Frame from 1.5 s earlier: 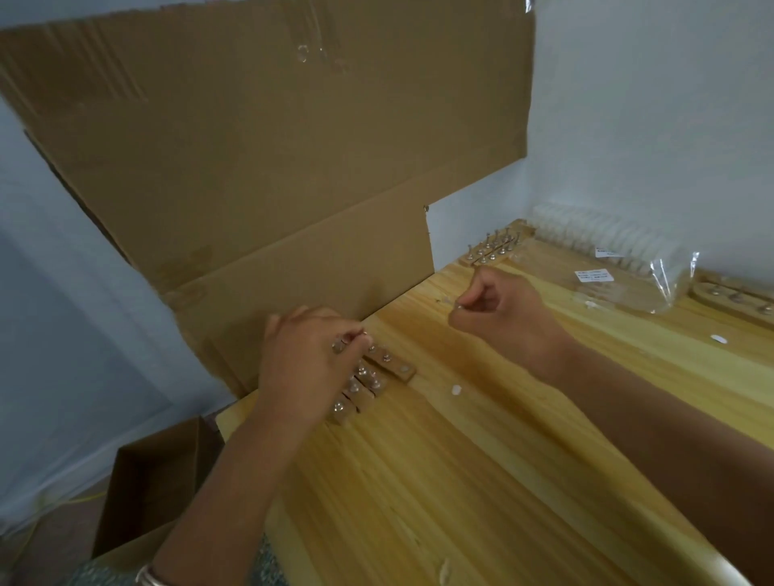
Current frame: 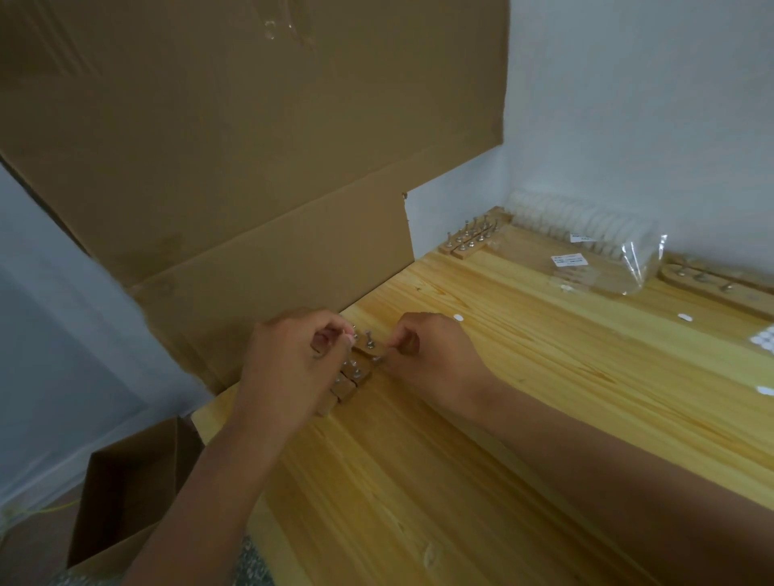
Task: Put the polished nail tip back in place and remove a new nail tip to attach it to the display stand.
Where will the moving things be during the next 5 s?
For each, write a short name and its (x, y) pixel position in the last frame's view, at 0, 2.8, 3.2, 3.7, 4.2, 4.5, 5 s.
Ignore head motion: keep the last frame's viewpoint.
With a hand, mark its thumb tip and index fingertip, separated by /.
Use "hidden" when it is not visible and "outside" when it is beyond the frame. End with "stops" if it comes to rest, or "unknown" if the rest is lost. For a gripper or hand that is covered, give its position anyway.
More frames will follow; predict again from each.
metal nail tip holder: (351, 340) hidden outside outside outside stops

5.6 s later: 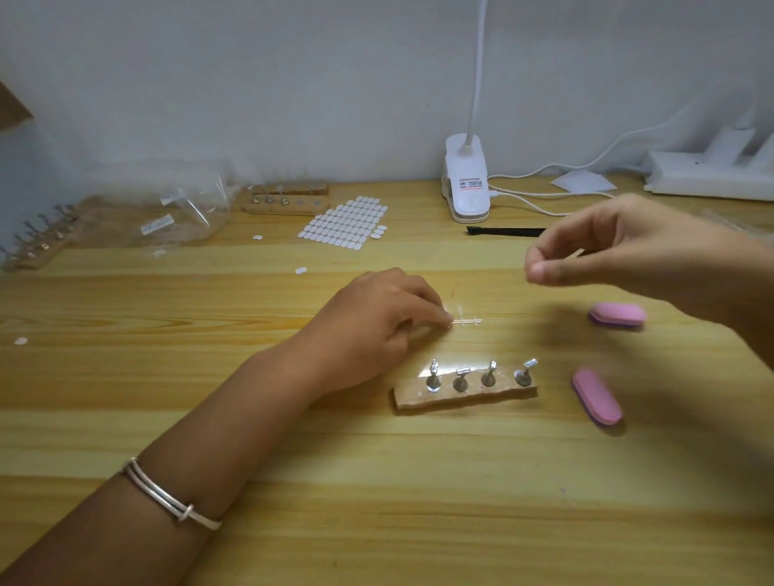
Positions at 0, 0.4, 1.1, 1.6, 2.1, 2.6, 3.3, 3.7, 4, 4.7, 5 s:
clear strip of nail tips: (460, 318) (445, 328) (447, 327) (447, 328) (421, 323) (421, 323) (438, 328) (441, 324) (439, 322) (450, 328) (450, 327)
left hand: (406, 318)/(455, 313) (426, 377)/(443, 362) (458, 409)/(449, 335) (459, 400)/(450, 336) (444, 388)/(442, 369) (446, 389)/(438, 376) (454, 381)/(449, 330) (453, 379)/(444, 343) (453, 384)/(445, 344) (459, 381)/(454, 352) (475, 379)/(471, 369)
right hand: (530, 279)/(525, 277) (492, 346)/(491, 353) (451, 321)/(455, 313) (454, 313)/(459, 309) (431, 358)/(428, 359) (418, 356)/(433, 363) (453, 293)/(449, 290) (440, 328)/(441, 314) (440, 327)/(443, 327) (479, 354)/(475, 343) (463, 367)/(457, 352)

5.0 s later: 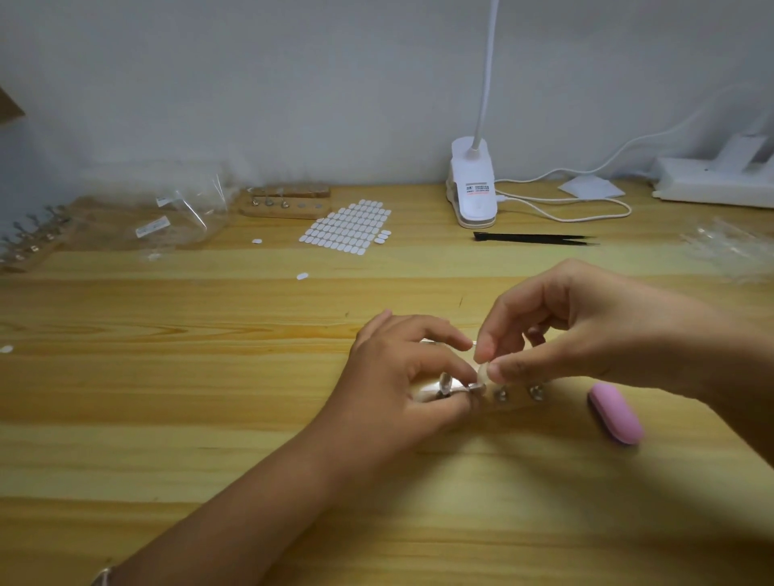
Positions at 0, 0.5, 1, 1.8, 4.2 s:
transparent nail tip: (484, 372) (474, 385) (475, 384) (474, 384) hidden
left hand: (488, 395)/(484, 383) (495, 394)/(490, 383) (493, 398)/(490, 386) (482, 398)/(482, 384) outside
right hand: (478, 383)/(471, 367) (495, 405)/(468, 377) (500, 397)/(478, 375) (479, 389)/(473, 384) (139, 354)/(135, 325)

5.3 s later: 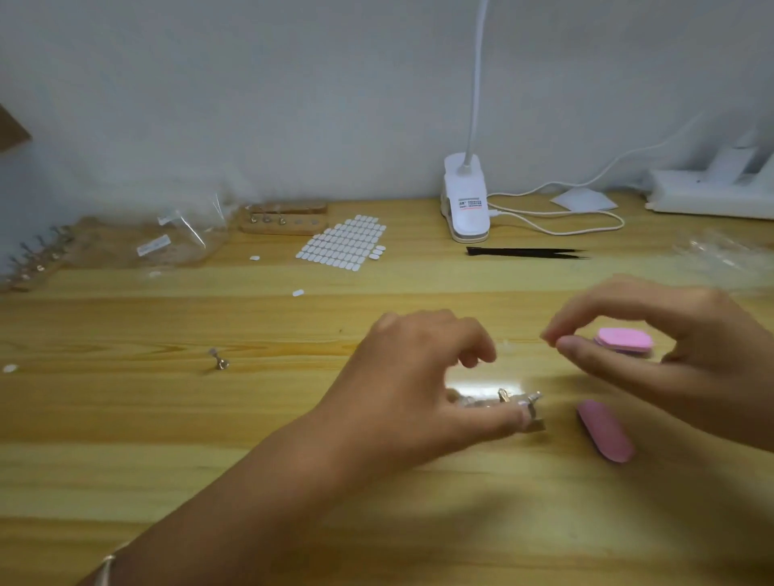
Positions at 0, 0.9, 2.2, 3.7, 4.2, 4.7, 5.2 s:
clear strip of nail tips: hidden (424, 349) hidden (424, 352) (427, 337) (429, 322) (432, 308)
transparent nail tip: hidden hidden hidden hidden hidden (559, 379) (531, 394)
left hand: (539, 411)/(504, 365) (403, 364)/(425, 349) (515, 411)/(504, 403) (411, 368)/(429, 366) (539, 424)/(511, 379) (550, 403)/(546, 397) (554, 393)/(536, 396)
right hand: (565, 350)/(548, 343) (421, 350)/(417, 347) (492, 397)/(495, 393) (415, 317)/(422, 330) (535, 374)/(543, 384) (560, 377)/(561, 387) (531, 392)/(535, 399)

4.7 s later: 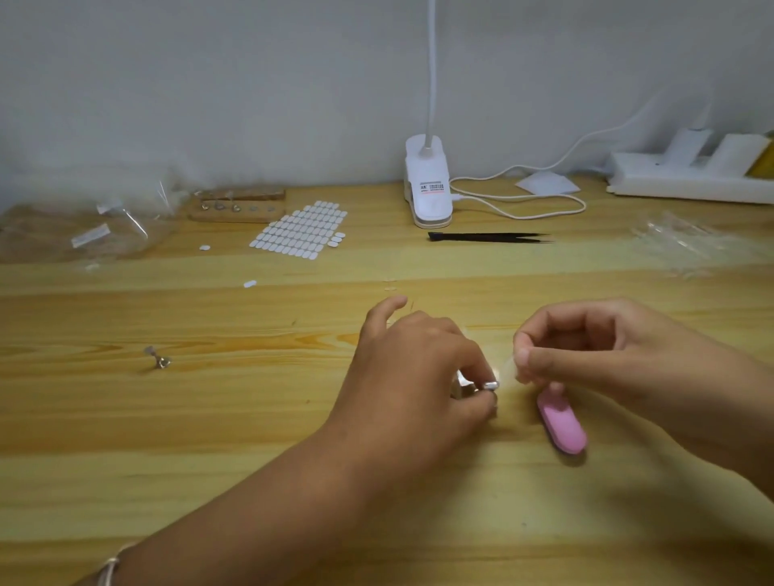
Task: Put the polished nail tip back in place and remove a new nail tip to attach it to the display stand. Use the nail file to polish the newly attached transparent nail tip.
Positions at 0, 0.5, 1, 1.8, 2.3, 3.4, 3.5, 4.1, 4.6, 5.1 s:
pink and purple nail buffer: (561, 420) (561, 420) (561, 420) (561, 420) (549, 406) (439, 543) (461, 511) (458, 503) (473, 518) (473, 509)
wooden nail display stand: (462, 389) (455, 392) (452, 392) (449, 406) (421, 447) stops
metal nail tip holder: hidden hidden hidden hidden (391, 403) (422, 486) (433, 467) (426, 473) (437, 476) (440, 480)
transparent nail tip: hidden hidden hidden hidden (392, 393) (431, 458) (437, 467) (429, 472) (441, 477) (445, 481)
transparent nail tip: (509, 366) (482, 382) (485, 379) (484, 388) stops
left hand: (504, 391)/(499, 384) (506, 381)/(490, 384) (503, 378)/(492, 379) (497, 413)/(488, 363) (394, 411)/(393, 402) (458, 512)/(470, 487) (452, 501)/(461, 477) (452, 497)/(461, 480) (463, 507)/(468, 484) (462, 514)/(468, 486)
right hand: (511, 363)/(511, 374) (483, 380)/(486, 387) (487, 383)/(487, 385) (536, 346)/(534, 355) (548, 420)/(523, 385) (478, 489)/(460, 472) (489, 480)/(467, 454) (488, 473)/(455, 443) (499, 485)/(478, 458) (495, 479)/(470, 454)

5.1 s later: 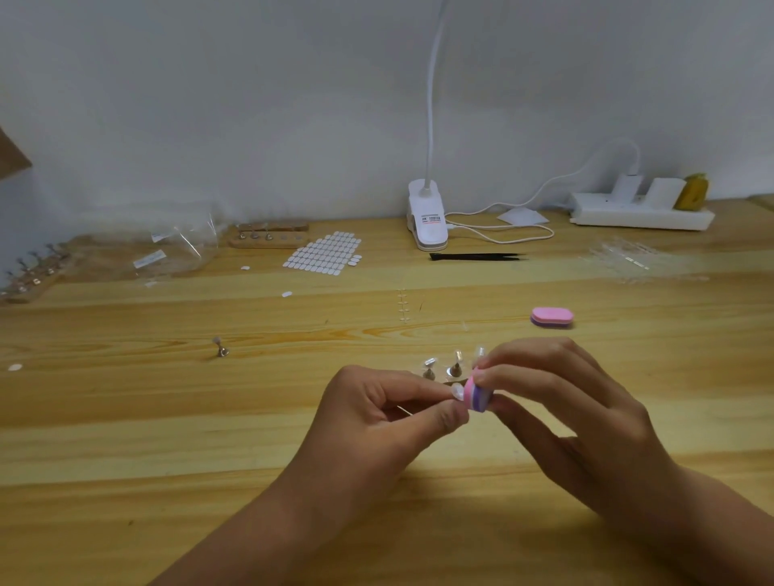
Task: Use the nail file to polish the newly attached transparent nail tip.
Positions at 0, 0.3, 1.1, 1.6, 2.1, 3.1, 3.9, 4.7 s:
pink and purple nail buffer: (478, 394) (476, 395) (473, 401) (474, 397) (476, 396) (477, 411) (466, 412) (474, 397)
left hand: (471, 410)/(474, 396) (471, 410)/(475, 398) (475, 414)/(479, 402) (473, 411)/(475, 399) (473, 412)/(478, 402) (460, 392)/(478, 421) (463, 388)/(475, 419) (456, 387)/(472, 412)

